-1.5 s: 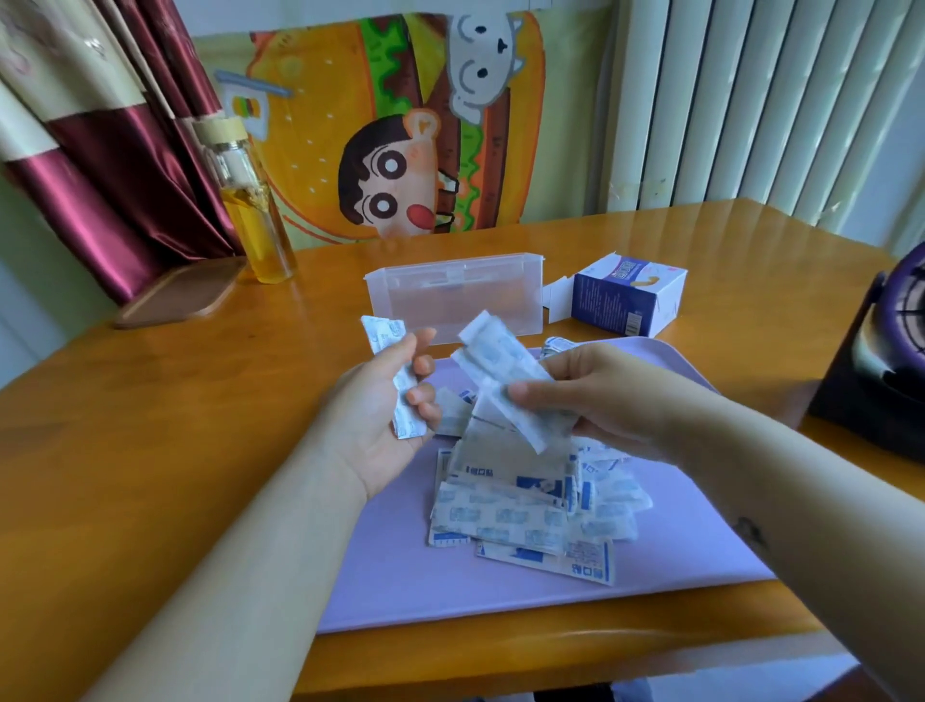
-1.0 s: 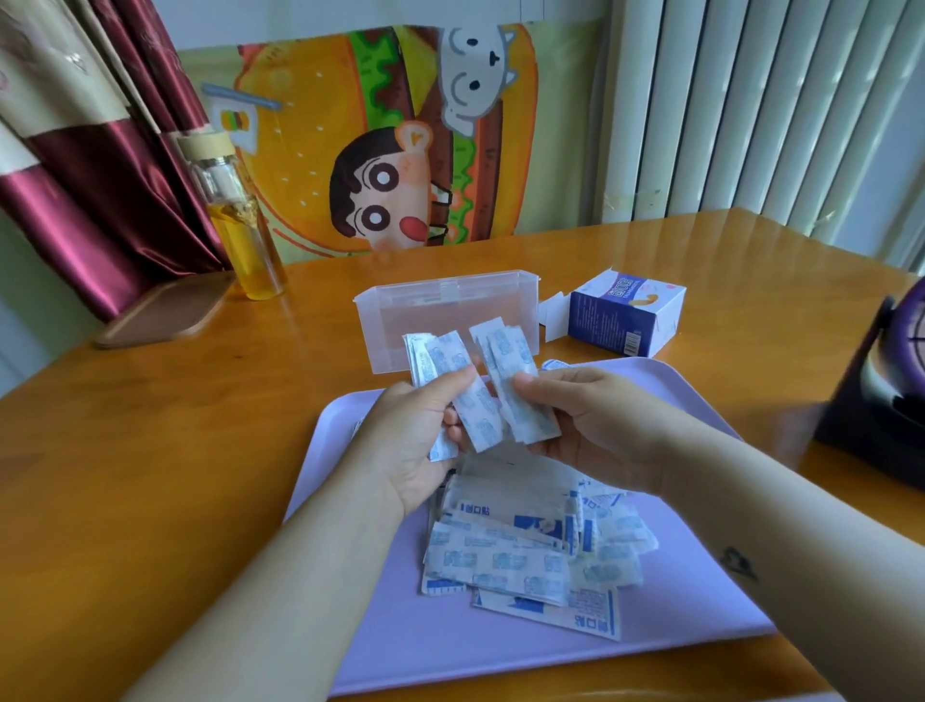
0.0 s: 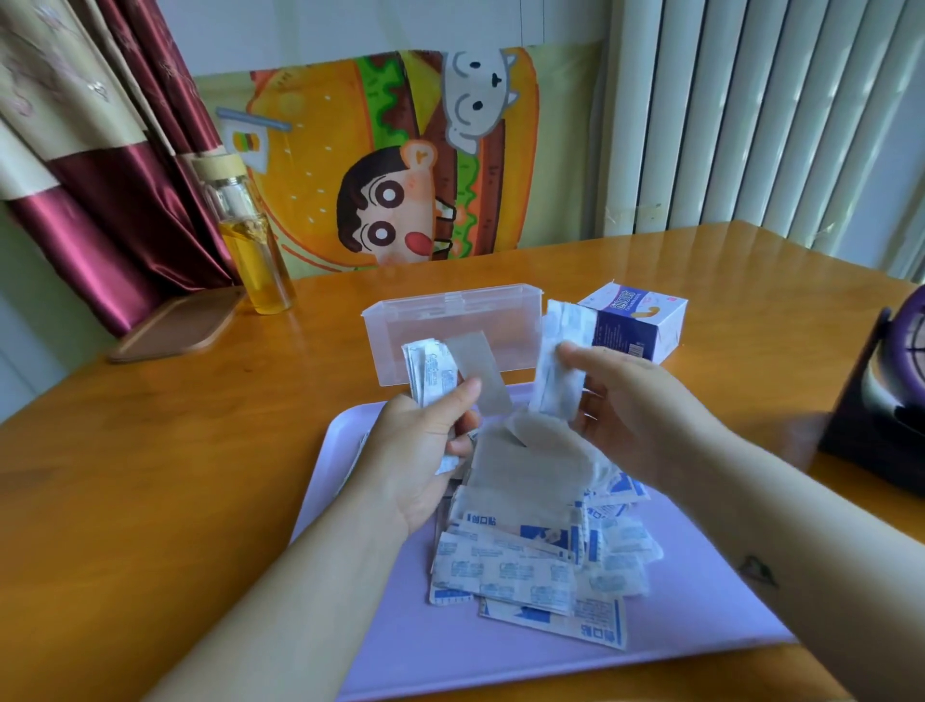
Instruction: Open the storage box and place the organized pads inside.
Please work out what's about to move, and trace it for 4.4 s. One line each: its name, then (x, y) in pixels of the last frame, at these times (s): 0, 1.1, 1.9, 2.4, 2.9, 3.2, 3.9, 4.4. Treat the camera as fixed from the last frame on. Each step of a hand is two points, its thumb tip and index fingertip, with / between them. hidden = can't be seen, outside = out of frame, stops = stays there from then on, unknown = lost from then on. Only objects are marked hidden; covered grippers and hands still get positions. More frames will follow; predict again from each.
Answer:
clear plastic storage box: (452, 327) (452, 327) (452, 327) (452, 327) (452, 327) (452, 327) (452, 327) (458, 349)
stack of pale patterned bandages: (434, 394) (476, 422) (498, 418) (493, 415) (467, 353) (454, 307) (442, 226) (420, 327)
left hand: (476, 381)/(474, 384) (501, 373)/(526, 369) (544, 435)/(540, 445) (536, 415)/(531, 429) (494, 365)/(507, 374) (477, 342)/(484, 333) (397, 253)/(408, 249) (373, 316)/(370, 289)
right hand: (551, 349)/(547, 357) (467, 410)/(477, 411) (480, 544)/(447, 422) (479, 537)/(446, 358) (448, 417)/(449, 272) (438, 323)/(433, 323) (431, 218)/(426, 215) (408, 322)/(421, 316)

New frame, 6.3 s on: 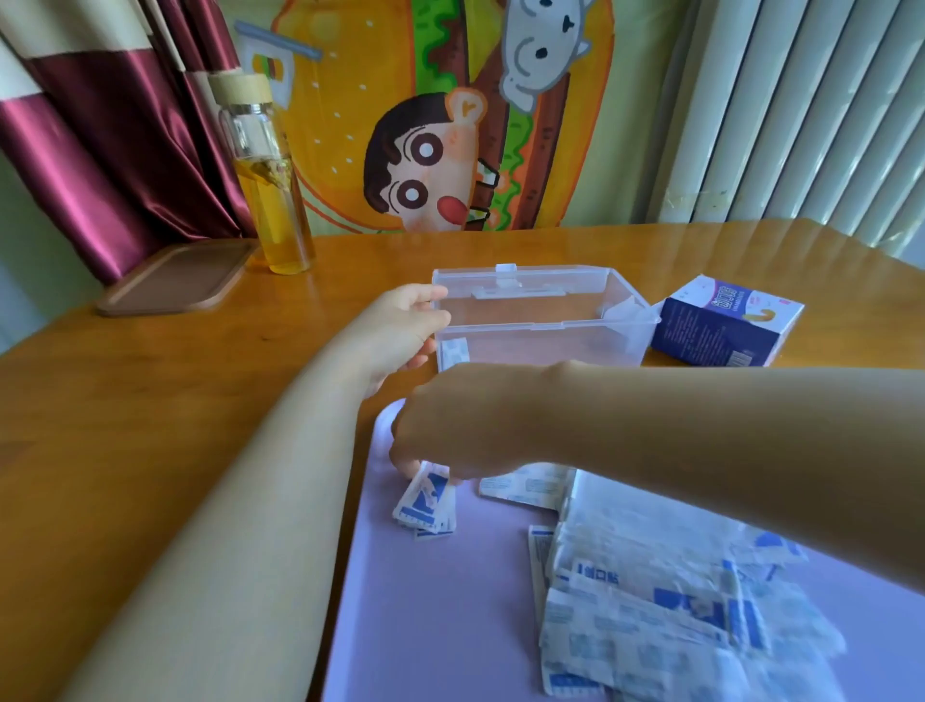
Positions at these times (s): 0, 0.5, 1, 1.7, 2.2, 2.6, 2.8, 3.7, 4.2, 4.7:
clear plastic storage box: hidden hidden (538, 307) (539, 321) (538, 313) (536, 330) (529, 332) (527, 328) (525, 330) (542, 331)
thin stack of blue-and-white bandages: hidden hidden (435, 429) (479, 423) (467, 383) (507, 309) (498, 340) (491, 364) stops

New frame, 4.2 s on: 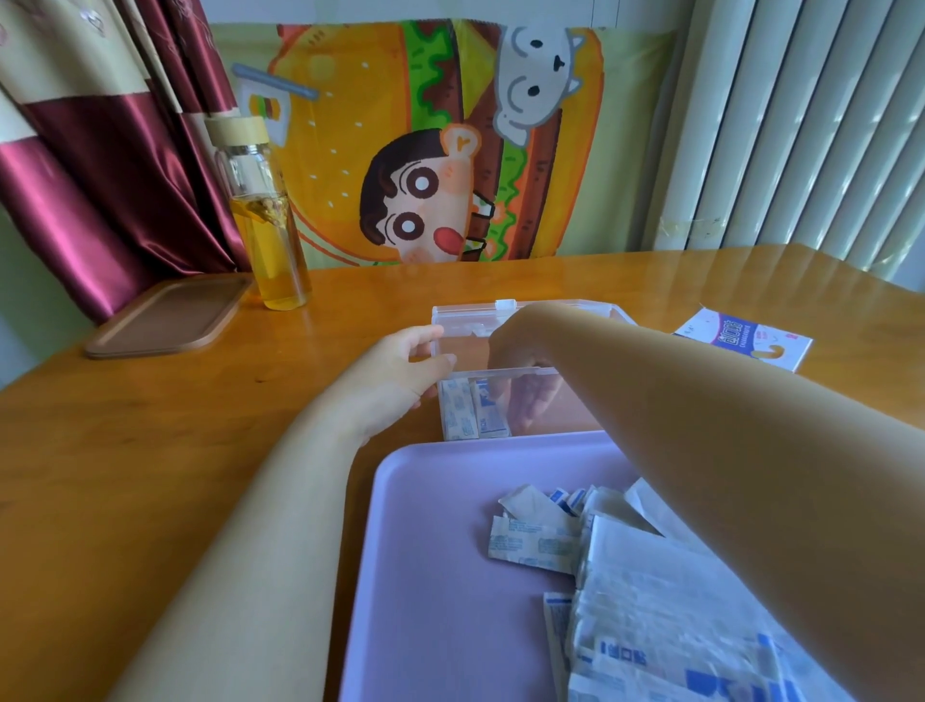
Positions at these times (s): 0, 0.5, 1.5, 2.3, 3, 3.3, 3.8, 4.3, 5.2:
clear plastic storage box: (532, 376) (544, 376) (565, 380) stops
thick stack of blue-and-white bandages: hidden hidden hidden (654, 513) (671, 545) (659, 505) (499, 485) (505, 503) (380, 526)
left hand: (451, 345)/(444, 310) (449, 340)/(450, 314) (652, 572)/(659, 517) (690, 482)/(758, 502) (693, 527)/(725, 529) (696, 494)/(741, 513) (525, 455)/(540, 468) (526, 451)/(557, 465) (416, 467)/(439, 483)
right hand: (500, 398)/(513, 405) (540, 314)/(532, 330) (687, 546)/(759, 559) (686, 589)/(668, 545) (704, 518)/(674, 511) (684, 464)/(685, 487) (693, 586)/(682, 500) (725, 479)/(747, 514) (539, 567)/(547, 517)

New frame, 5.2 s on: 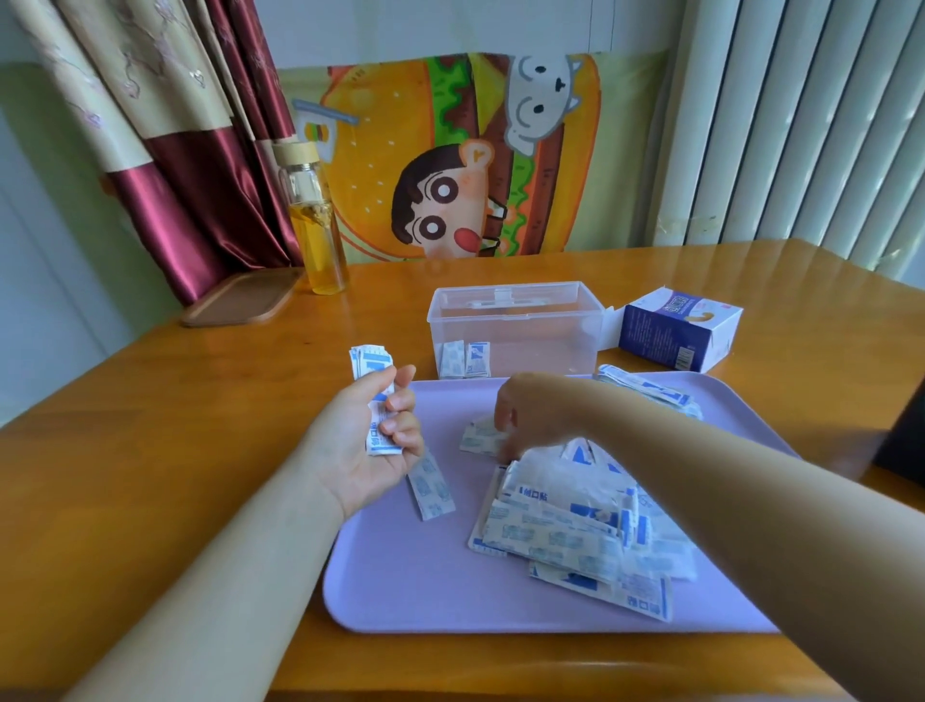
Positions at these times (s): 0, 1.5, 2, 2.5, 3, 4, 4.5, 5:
thick stack of blue-and-white bandages: (376, 398) (386, 397) (444, 404) (477, 416) (507, 455) (526, 400) (451, 393) (436, 406)
left hand: (401, 367)/(413, 373) (413, 368)/(426, 371) (486, 389)/(487, 376) (499, 374)/(523, 379) (551, 443)/(562, 437) (557, 416)/(557, 428) (473, 400)/(479, 427) (475, 420)/(478, 427)
right hand: (489, 451)/(505, 428) (504, 342)/(507, 333) (542, 373)/(520, 371) (535, 390)/(506, 408) (522, 406)/(526, 398) (499, 502)/(469, 374) (535, 572)/(555, 506) (530, 479)/(573, 483)

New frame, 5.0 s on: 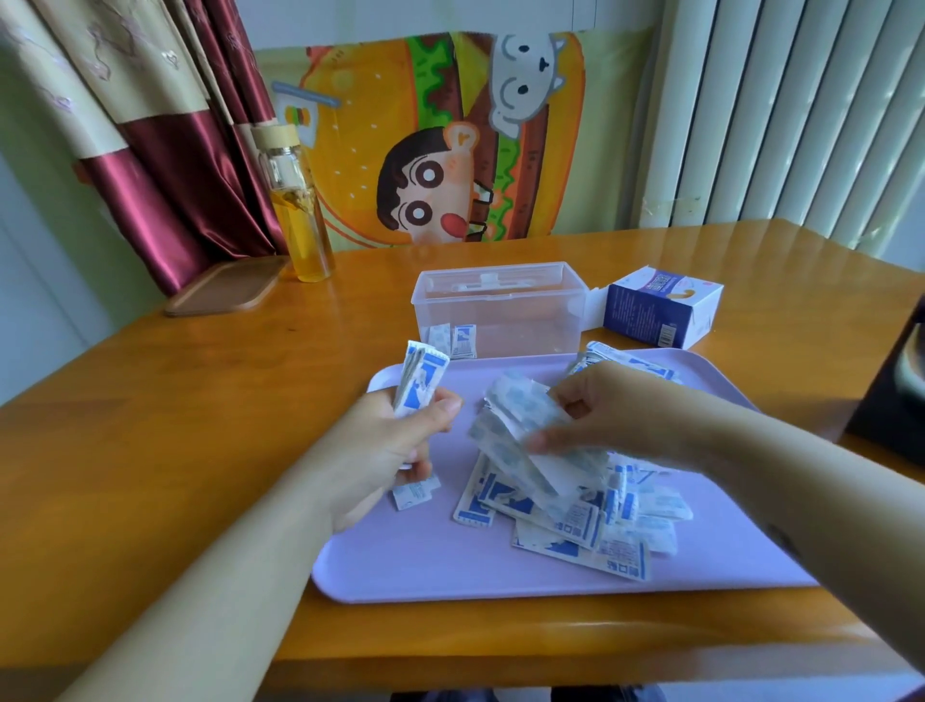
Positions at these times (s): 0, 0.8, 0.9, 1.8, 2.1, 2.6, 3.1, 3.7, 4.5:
thick stack of blue-and-white bandages: (419, 384) (437, 357) (441, 357) (359, 391) (367, 394) (373, 400) (372, 402) (408, 380) (401, 391)
second stack of pale patterned bandages: (532, 434) (574, 362) (565, 367) (419, 417) (410, 461) (410, 461) (408, 467) (427, 458) (418, 420)
left hand: (458, 396)/(461, 403) (469, 365)/(480, 388) (481, 369)/(495, 363) (394, 422)/(415, 406) (392, 411)/(396, 419) (385, 423)/(371, 452) (373, 442)/(370, 452) (427, 421)/(429, 397) (398, 422)/(388, 427)
right hand: (512, 452)/(555, 455) (554, 359)/(531, 365) (550, 367)/(535, 370) (393, 408)/(406, 408) (418, 423)/(446, 404) (466, 418)/(473, 418) (416, 483)/(405, 465) (435, 463)/(416, 420) (423, 418)/(436, 405)

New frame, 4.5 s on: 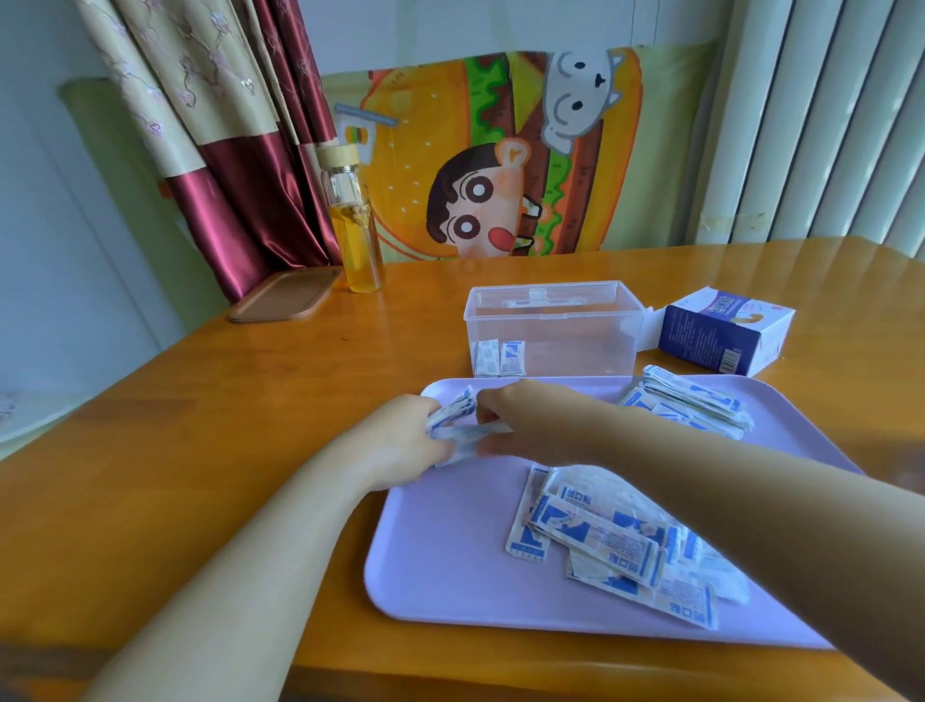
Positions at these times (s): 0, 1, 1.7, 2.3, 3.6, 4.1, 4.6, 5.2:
thick stack of blue-and-white bandages: (452, 408) (428, 392) (434, 396) (497, 263) (484, 296) (485, 297) (483, 298) (503, 264)
second stack of pale patterned bandages: (468, 439) (466, 435) (469, 431) (526, 291) (549, 359) (535, 360) stops
left hand: (448, 439)/(438, 443) (423, 395)/(412, 424) (459, 428)/(453, 421) (496, 268)/(511, 269) (491, 311)/(498, 318) (494, 311)/(498, 318) (492, 312)/(498, 321) (528, 275)/(543, 270)
right hand: (474, 437)/(486, 424) (487, 440)/(495, 427) (491, 429)/(494, 423) (505, 281)/(522, 295) (555, 359)/(556, 360) (529, 337)/(538, 333) (543, 322)/(549, 331) (544, 264)/(501, 257)

